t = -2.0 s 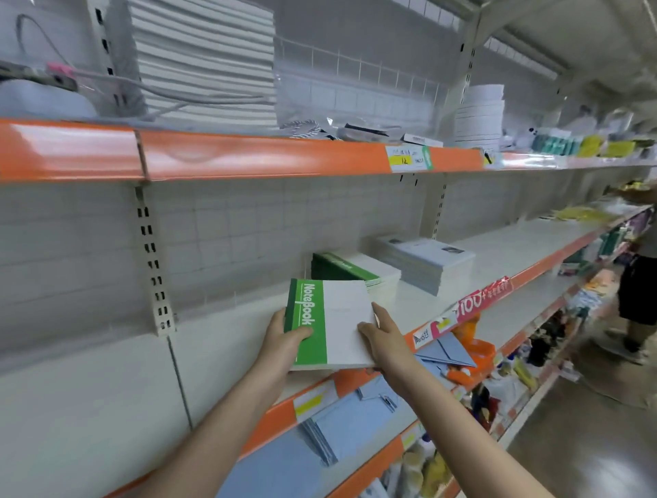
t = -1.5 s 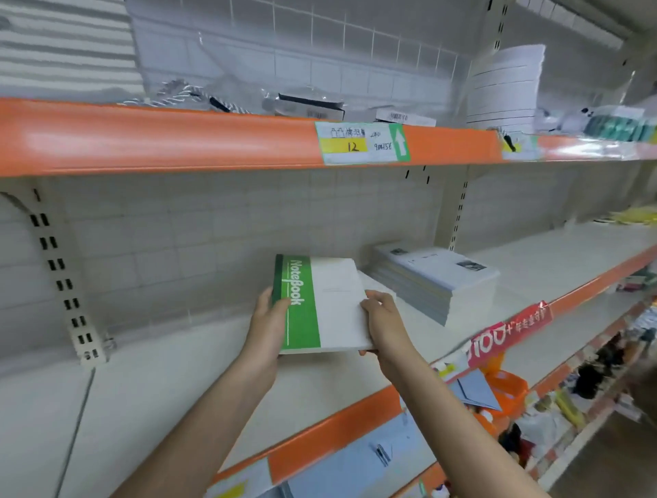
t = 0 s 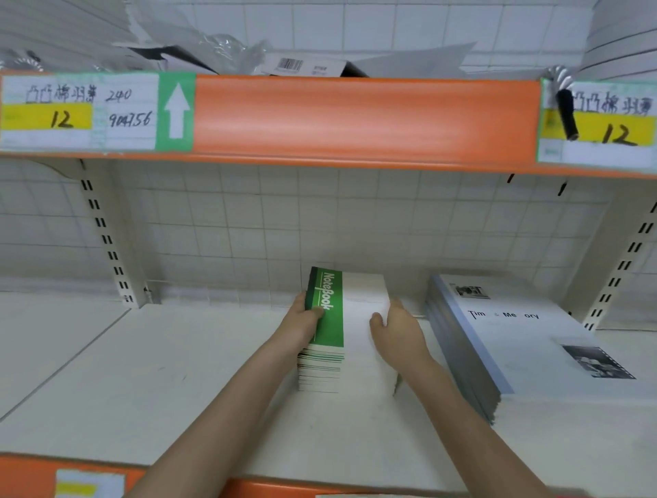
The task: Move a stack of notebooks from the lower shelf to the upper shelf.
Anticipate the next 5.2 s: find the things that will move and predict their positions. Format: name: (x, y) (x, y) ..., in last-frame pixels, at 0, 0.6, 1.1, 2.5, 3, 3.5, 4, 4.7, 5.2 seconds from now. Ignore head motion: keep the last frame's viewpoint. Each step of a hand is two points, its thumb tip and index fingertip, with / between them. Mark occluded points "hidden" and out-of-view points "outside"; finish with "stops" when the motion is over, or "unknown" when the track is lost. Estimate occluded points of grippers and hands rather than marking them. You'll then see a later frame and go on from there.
tall stack of green and white notebooks: (347, 368) (347, 368) (347, 368) (346, 354) (344, 356) (347, 353) (345, 353) (345, 357) (346, 362)
left hand: (318, 309)/(320, 294) (283, 304)/(277, 291) (273, 330)/(263, 307) (316, 351)/(315, 324) (319, 360)/(314, 336) (324, 366)/(318, 342) (324, 372)/(312, 344) (310, 350)/(305, 314) (313, 355)/(312, 320)
right hand: (378, 313)/(387, 308) (300, 305)/(308, 284) (277, 326)/(287, 296) (359, 359)/(391, 316) (363, 362)/(373, 332) (363, 370)/(375, 342) (359, 377)/(371, 347) (382, 352)/(395, 319) (379, 351)/(401, 319)

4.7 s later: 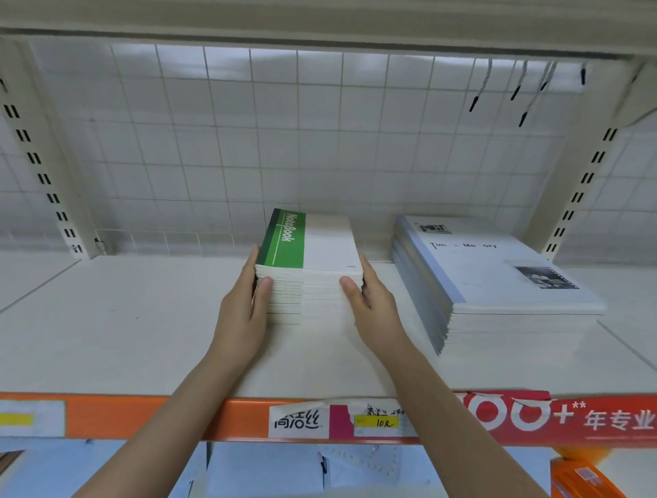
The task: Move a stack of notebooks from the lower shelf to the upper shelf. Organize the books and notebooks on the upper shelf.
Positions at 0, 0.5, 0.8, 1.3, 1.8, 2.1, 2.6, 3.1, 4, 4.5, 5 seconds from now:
stack of pale blue Time Memory notebooks: (488, 277) (488, 277) (488, 277) (488, 277) (471, 269) (468, 271) (460, 270) (460, 270) (454, 268) stops
left hand: (268, 276)/(263, 242) (269, 276)/(271, 247) (289, 258)/(252, 220) (422, 260)/(392, 216) (535, 309)/(477, 258) (505, 301)/(475, 282) (478, 312)/(459, 303) (474, 312)/(447, 312) (477, 327)/(447, 303) (491, 345)/(448, 306) (488, 345)/(434, 284)
right hand: (344, 279)/(358, 251) (340, 279)/(364, 251) (336, 260)/(369, 225) (422, 241)/(446, 185) (551, 308)/(564, 247) (561, 306)/(567, 264) (558, 310)/(556, 271) (553, 319)/(551, 282) (541, 337)/(544, 302) (543, 351)/(547, 294) (538, 348)/(549, 285)

